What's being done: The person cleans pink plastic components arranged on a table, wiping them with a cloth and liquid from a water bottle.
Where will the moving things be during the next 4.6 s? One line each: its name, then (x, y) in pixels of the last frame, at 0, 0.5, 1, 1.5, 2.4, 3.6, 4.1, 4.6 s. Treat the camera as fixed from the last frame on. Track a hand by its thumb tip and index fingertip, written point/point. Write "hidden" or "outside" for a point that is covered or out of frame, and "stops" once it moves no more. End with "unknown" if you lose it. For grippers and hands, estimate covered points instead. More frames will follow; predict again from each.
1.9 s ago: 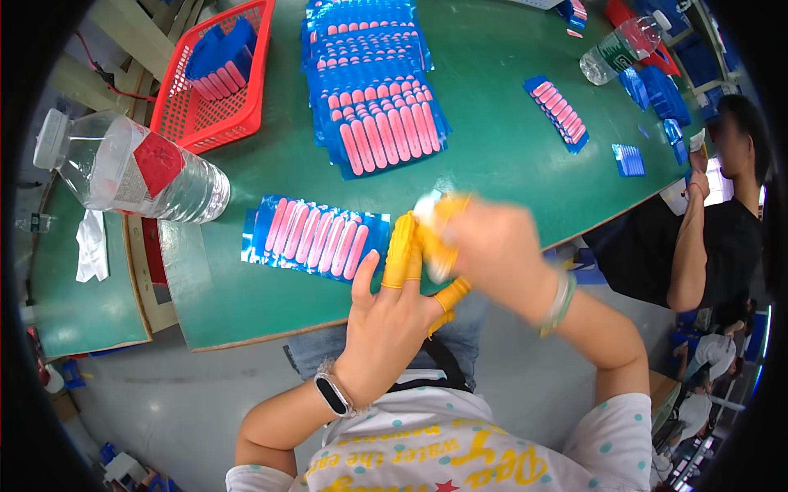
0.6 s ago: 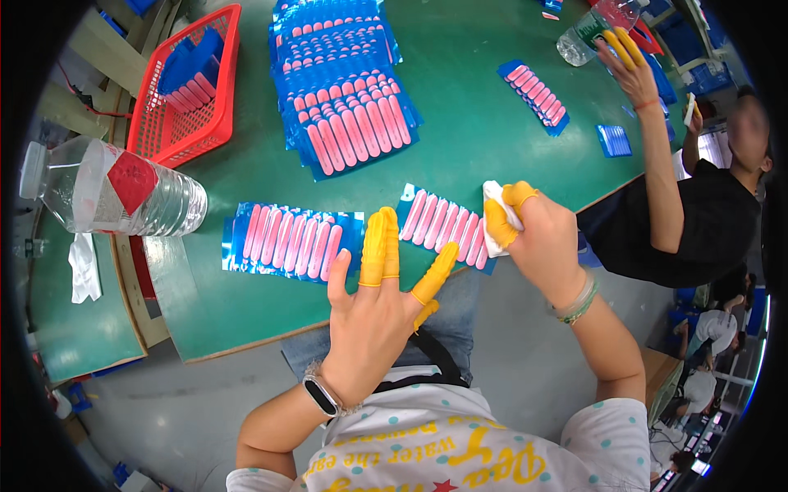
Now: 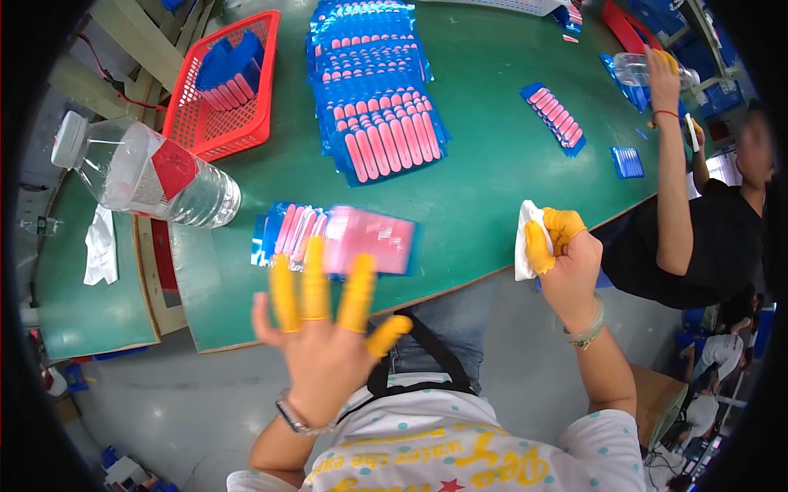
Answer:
white wiping cloth: (527, 240) (519, 254) (442, 223) (481, 201) (524, 220) (443, 221) (444, 231) (478, 221)
blue film sheet of pink plastic pieces: (369, 241) (314, 241) stops
blue film sheet of pink plastic pieces: (392, 146) (420, 171) (454, 221) (476, 228) (470, 225) (461, 230) (469, 218) (465, 222)
left hand: (402, 321)/(370, 261) (447, 248)/(416, 195) (455, 302)/(479, 257) (457, 304)/(478, 262) (460, 308)/(458, 251) (467, 305)/(479, 258) (467, 301)/(484, 258) (462, 306)/(448, 240)
right hand: (524, 227)/(536, 221) (515, 241)/(526, 231) (446, 218)/(450, 197) (469, 205)/(482, 193) (517, 220)/(533, 209) (451, 203)/(464, 188) (458, 219)/(468, 208) (486, 211)/(503, 196)

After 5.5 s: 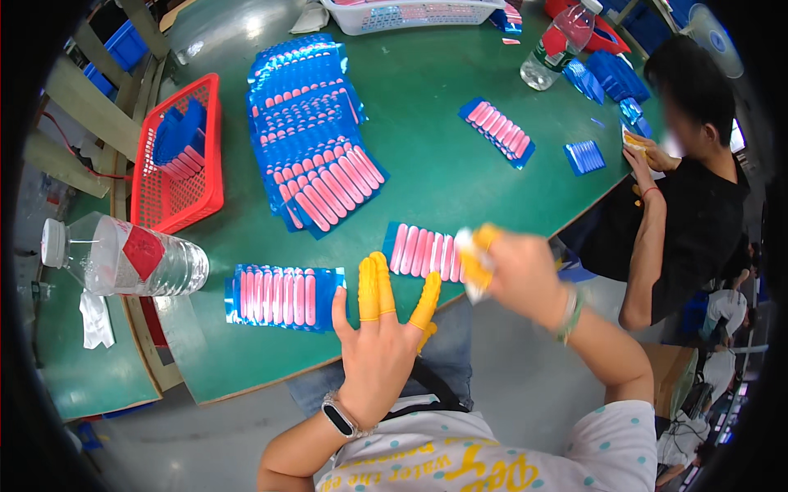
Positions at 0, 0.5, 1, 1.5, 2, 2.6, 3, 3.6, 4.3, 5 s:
white wiping cloth: (469, 263) (455, 307) (465, 261) (460, 245) (390, 272) (405, 223) (412, 271) (446, 250) (460, 289) (482, 224)
blue film sheet of pink plastic pieces: (427, 255) (429, 253) (266, 300) (266, 300) (266, 300) (266, 300) (266, 300) (266, 300) (266, 300) hidden
blue film sheet of pink plastic pieces: (339, 188) (339, 188) (339, 188) (391, 234) (408, 265) (419, 261) (413, 259) (415, 263) (418, 257) (285, 295)
left hand: (426, 326)/(430, 282) (425, 325)/(426, 281) (314, 352)/(272, 319) (416, 304)/(379, 259) (423, 337)/(431, 293) (419, 332)/(432, 292) (420, 329)/(395, 279) (415, 327)/(412, 284) (412, 326)/(409, 281) (393, 282)/(345, 231)
right hand: (462, 264)/(478, 255) (450, 313)/(457, 291) (463, 244)/(472, 238) (458, 230)/(465, 221) (393, 267)/(395, 242) (407, 241)/(414, 228) (415, 260)/(429, 249) (442, 254)/(456, 238) (453, 296)/(466, 279) (485, 209)/(492, 201)

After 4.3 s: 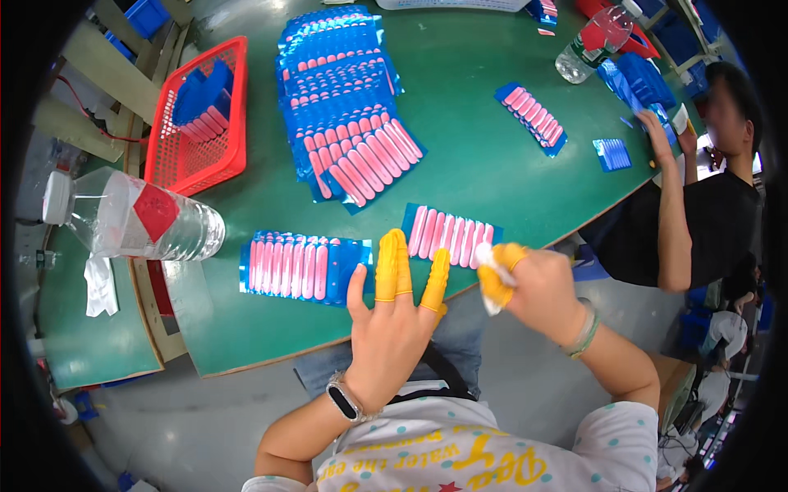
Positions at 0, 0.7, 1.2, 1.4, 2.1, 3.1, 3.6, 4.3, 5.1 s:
white wiping cloth: (489, 274) (517, 211) (469, 221) (434, 240) (478, 190) (435, 188) (455, 190) (453, 223) (511, 221)
clear water bottle with red label: (137, 215) (137, 215) (137, 215) (137, 215) (137, 215) (556, 28) (562, 43) stops
blue film sheet of pink plastic pieces: (451, 237) (313, 264) stops
blue film sheet of pink plastic pieces: (374, 162) (377, 163) (468, 236) (458, 239) (482, 230) (429, 243) (459, 234) (462, 236) (468, 238)
left hand: (435, 308)/(439, 262) (425, 260)/(380, 202) (468, 319)/(483, 267) (464, 316)/(482, 268) (150, 270)/(69, 283) (583, 50)/outside (458, 338)/(482, 285) (444, 302)/(480, 270) (453, 313)/(467, 264)
right hand: (481, 281)/(496, 265) (521, 195)/(528, 189) (461, 207)/(468, 189) (436, 240)/(441, 220) (471, 183)/(485, 164) (439, 191)/(443, 177) (454, 183)/(471, 176) (458, 227)/(467, 215) (503, 216)/(522, 213)

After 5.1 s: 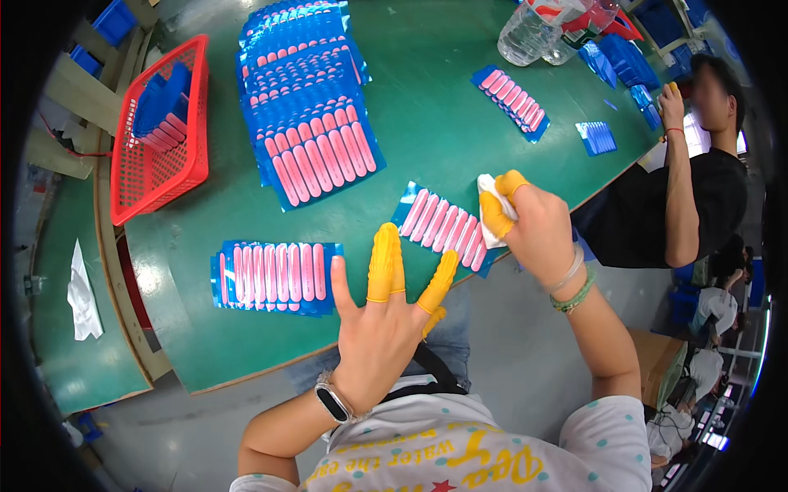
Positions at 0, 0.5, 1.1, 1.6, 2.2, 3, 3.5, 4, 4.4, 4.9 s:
white wiping cloth: (490, 210) (505, 225) (494, 228) (494, 218) (431, 186) (463, 209) (471, 240) (491, 244) (476, 289) (493, 205)
blue film sheet of pink plastic pieces: (446, 229) (448, 229) (317, 260) (282, 267) (282, 267) (282, 267) (282, 267) (282, 267) (282, 267) hidden
blue film sheet of pink plastic pieces: (323, 162) (323, 162) (323, 162) (361, 187) (447, 235) (447, 233) (443, 229) (447, 231) (441, 238) (275, 270)
left hand: (434, 310)/(446, 259) (425, 307)/(446, 262) (382, 354)/(337, 302) (410, 259)/(367, 208) (432, 304)/(460, 262) (430, 306)/(413, 250) (426, 303)/(436, 257) (426, 302)/(440, 254) (430, 309)/(426, 263) (359, 297)/(302, 242)
right hand: (482, 205)/(502, 202) (497, 220)/(511, 210) (490, 218)/(500, 210) (495, 201)/(500, 194) (426, 204)/(430, 187) (467, 213)/(476, 204) (467, 241)/(477, 225) (484, 239)/(501, 228) (469, 290)/(488, 271) (501, 196)/(509, 184)

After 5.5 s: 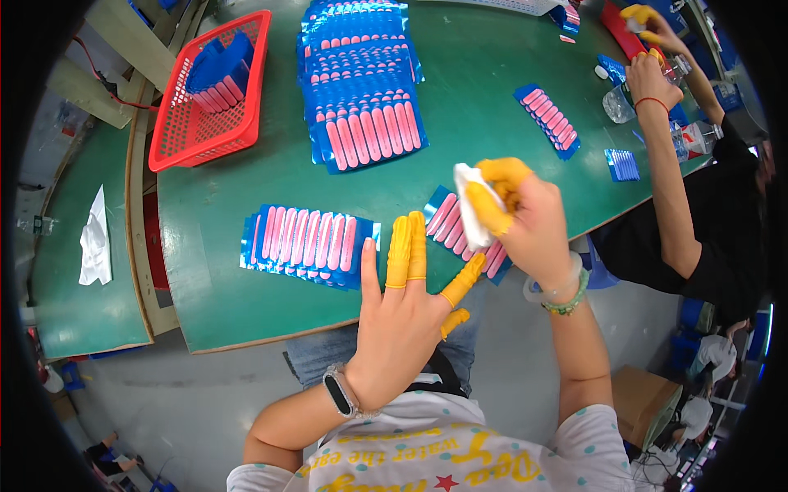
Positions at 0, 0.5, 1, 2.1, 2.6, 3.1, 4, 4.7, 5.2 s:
white wiping cloth: (472, 205) (468, 195) (474, 238) (519, 242) (518, 213) (494, 213) (492, 188) (514, 238) (503, 270)
blue film sheet of pink plastic pieces: (468, 234) (472, 235) (464, 231) (469, 231) (283, 249) stops
blue film sheet of pink plastic pieces: (373, 134) (373, 134) (373, 134) (373, 134) (373, 134) (481, 231) stops
left hand: (462, 312)/(486, 258) (437, 290)/(477, 259) (442, 297)/(440, 245) (438, 298)/(458, 253) (377, 275)/(334, 214) (469, 316)/(468, 264) (452, 298)/(483, 263) (455, 307)/(470, 261) (452, 299)/(476, 259)
right hand: (469, 197)/(476, 178) (462, 203)/(471, 189) (468, 246)/(484, 237) (514, 237)/(530, 227) (523, 198)/(528, 198) (493, 202)/(501, 190) (484, 183)/(502, 175) (507, 234)/(525, 233) (509, 252)/(527, 243)

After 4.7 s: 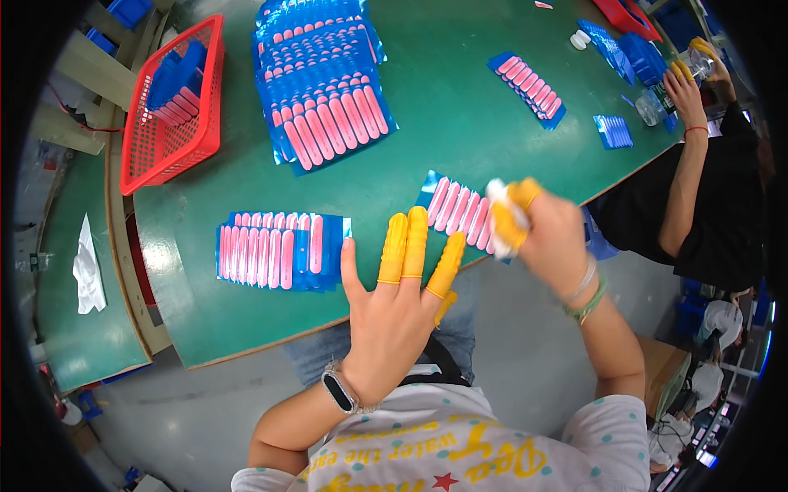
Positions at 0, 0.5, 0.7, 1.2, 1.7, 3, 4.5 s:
white wiping cloth: (499, 218) (490, 253) (519, 209) (512, 177) (478, 186) (452, 242) (500, 182)
blue film sheet of pink plastic pieces: (465, 215) (468, 214) (465, 222) (277, 238) (277, 238) (277, 238) hidden
blue film sheet of pink plastic pieces: (335, 127) (335, 127) (335, 127) (335, 127) (453, 217) (451, 215) (275, 242)
left hand: (443, 296)/(453, 247) (438, 288)/(459, 244) (449, 302)/(453, 251) (358, 263)/(310, 210) (454, 309)/(449, 246) (429, 286)/(427, 241) (351, 271)/(294, 213)
right hand: (490, 213)/(510, 211) (494, 233)/(514, 221) (516, 199)/(534, 194) (514, 159)/(519, 156) (480, 170)/(485, 159) (460, 231)/(479, 222) (503, 167)/(509, 162)

